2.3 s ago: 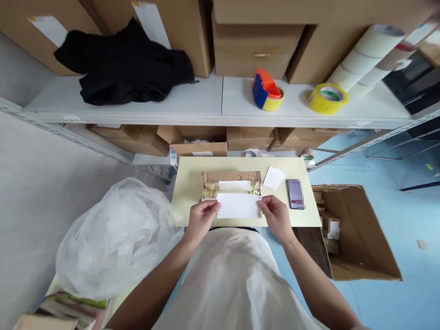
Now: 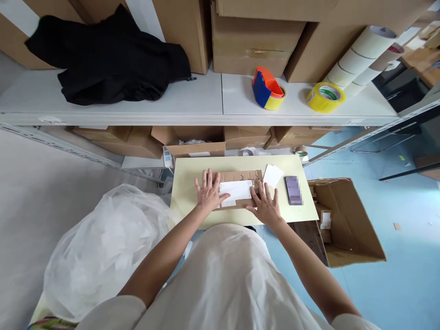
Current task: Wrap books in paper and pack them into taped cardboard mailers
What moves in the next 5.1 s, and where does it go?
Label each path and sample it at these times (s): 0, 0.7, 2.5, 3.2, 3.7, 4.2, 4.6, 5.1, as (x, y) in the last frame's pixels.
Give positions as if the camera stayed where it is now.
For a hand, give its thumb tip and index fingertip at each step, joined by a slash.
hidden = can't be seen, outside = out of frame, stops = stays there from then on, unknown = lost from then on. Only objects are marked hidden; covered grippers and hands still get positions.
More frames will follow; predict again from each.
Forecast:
white shipping label: (236, 190) (237, 191) (383, 242) hidden hidden hidden hidden hidden
taped cardboard mailer: (233, 188) (235, 190) (355, 233) (334, 228) stops
left hand: (227, 193)/(218, 173) (209, 196)/(196, 184) (386, 228)/(373, 207) (252, 233)/(246, 224) (149, 294)/(149, 281) outside outside outside
right hand: (247, 205)/(251, 187) (261, 198)/(272, 186) unknown

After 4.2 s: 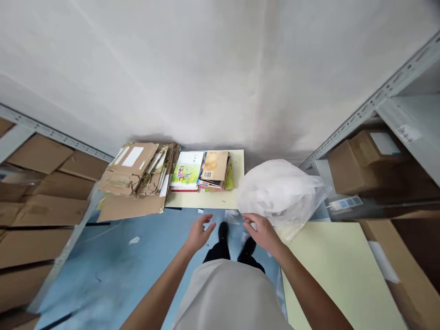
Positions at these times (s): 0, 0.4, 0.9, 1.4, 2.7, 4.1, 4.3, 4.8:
tan book with green title panel: (214, 166) (214, 166) (216, 168) (203, 167) (290, 262) outside outside outside
left hand: (217, 223)/(216, 218) (210, 191)/(210, 184) (204, 178)/(206, 173) (197, 185)/(200, 181) (264, 251)/(263, 249) outside/(350, 324) outside outside
right hand: (247, 226)/(241, 218) (219, 197)/(222, 186) (218, 174)/(222, 176) (194, 172)/(200, 176) (354, 297)/(330, 281) outside outside outside

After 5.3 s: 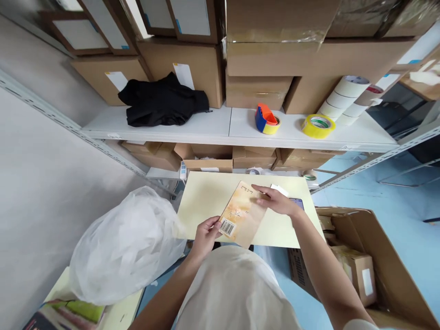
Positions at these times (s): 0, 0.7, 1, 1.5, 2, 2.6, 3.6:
tan book with green title panel: (243, 214) (243, 215) (243, 217) (246, 212) (238, 207) (228, 195) (195, 184)
left hand: (222, 222)/(224, 218) (220, 229)/(218, 222) (220, 229)/(219, 222) (225, 227)/(228, 219) (219, 223)/(221, 220) (212, 211)/(212, 205) (186, 197)/(189, 192)
right hand: (257, 198)/(251, 186) (268, 191)/(263, 183) (267, 194)/(261, 186) (249, 188)/(244, 182) (259, 195)/(255, 185) (240, 207)/(246, 189) unknown

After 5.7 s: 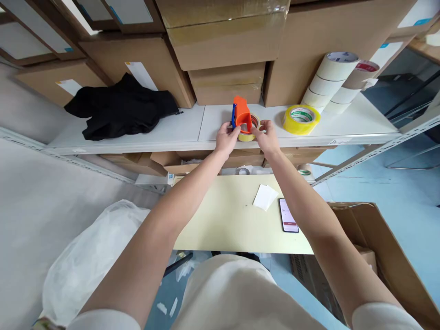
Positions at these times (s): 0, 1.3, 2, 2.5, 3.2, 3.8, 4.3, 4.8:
orange and blue tape dispenser: (244, 121) (253, 219) stops
white wrapping paper sheet: hidden hidden hidden hidden (84, 252) outside (139, 220) (193, 225)
left hand: (238, 123)/(236, 120) (250, 230)/(245, 221) (186, 278)/(187, 267) (107, 270)/(111, 258) (67, 278)/(84, 259) outside (108, 232)/(130, 212) (165, 217)/(164, 221)
right hand: (251, 124)/(257, 119) (260, 230)/(264, 222) (222, 232)/(217, 222) (133, 246)/(131, 241) (68, 258)/(86, 245) outside (134, 218)/(153, 214) (223, 225)/(225, 227)

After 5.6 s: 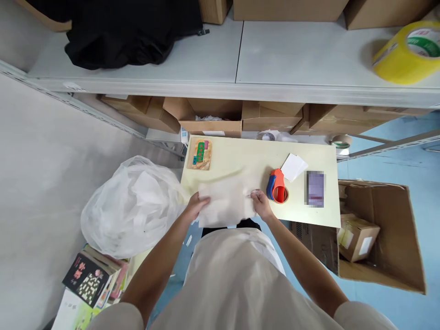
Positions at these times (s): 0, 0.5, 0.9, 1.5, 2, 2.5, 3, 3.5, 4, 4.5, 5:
tan book with green title panel: (200, 154) (200, 154) (200, 154) (200, 154) (200, 154) (200, 154) (199, 154) (233, 181) (244, 193) (244, 192) (254, 196)
white wrapping paper sheet: (225, 198) (205, 179) (230, 178) (217, 189) (199, 188) (202, 190) (202, 190) (202, 190) (202, 190) (203, 190) (213, 188)
left hand: (211, 196)/(206, 192) (193, 192)/(194, 186) (204, 177)/(200, 162) (175, 170)/(175, 164) (202, 191)/(204, 180) (206, 190)/(205, 180) unknown
right hand: (253, 192)/(253, 196) (239, 189)/(238, 189) (258, 196)/(258, 196) (267, 197)/(265, 197) (251, 201)/(258, 189) (236, 194)/(240, 184) (201, 164)/(203, 163) (239, 195)/(242, 191) (255, 209)/(258, 201) (252, 202)/(254, 198) (261, 207)/(264, 205)

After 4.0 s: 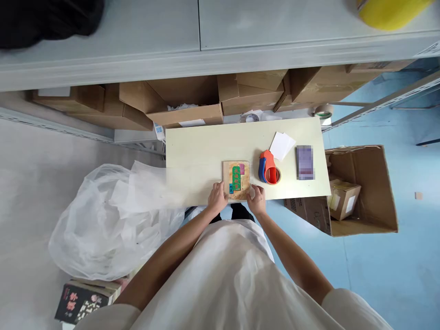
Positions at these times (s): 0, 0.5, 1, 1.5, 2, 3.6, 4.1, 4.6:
tan book with green title panel: (236, 180) (237, 179) (246, 182) (227, 185) (220, 182) (215, 177) (227, 174) (209, 172)
white wrapping paper sheet: (192, 185) (192, 185) (202, 181) (194, 184) (197, 183) (207, 182) (219, 179) (217, 173)
left hand: (227, 195)/(226, 184) (230, 201)/(230, 186) (244, 202)/(241, 188) (224, 187)/(232, 184) (213, 184)/(213, 180) (207, 181)/(208, 181) (223, 182)/(223, 179) (205, 178)/(211, 177)
right hand: (249, 194)/(251, 185) (245, 187)/(247, 183) (255, 191)/(257, 188) (229, 192)/(230, 186) (216, 189)/(216, 187) (226, 186)/(231, 176) (240, 183)/(244, 176) (209, 190)/(213, 178)

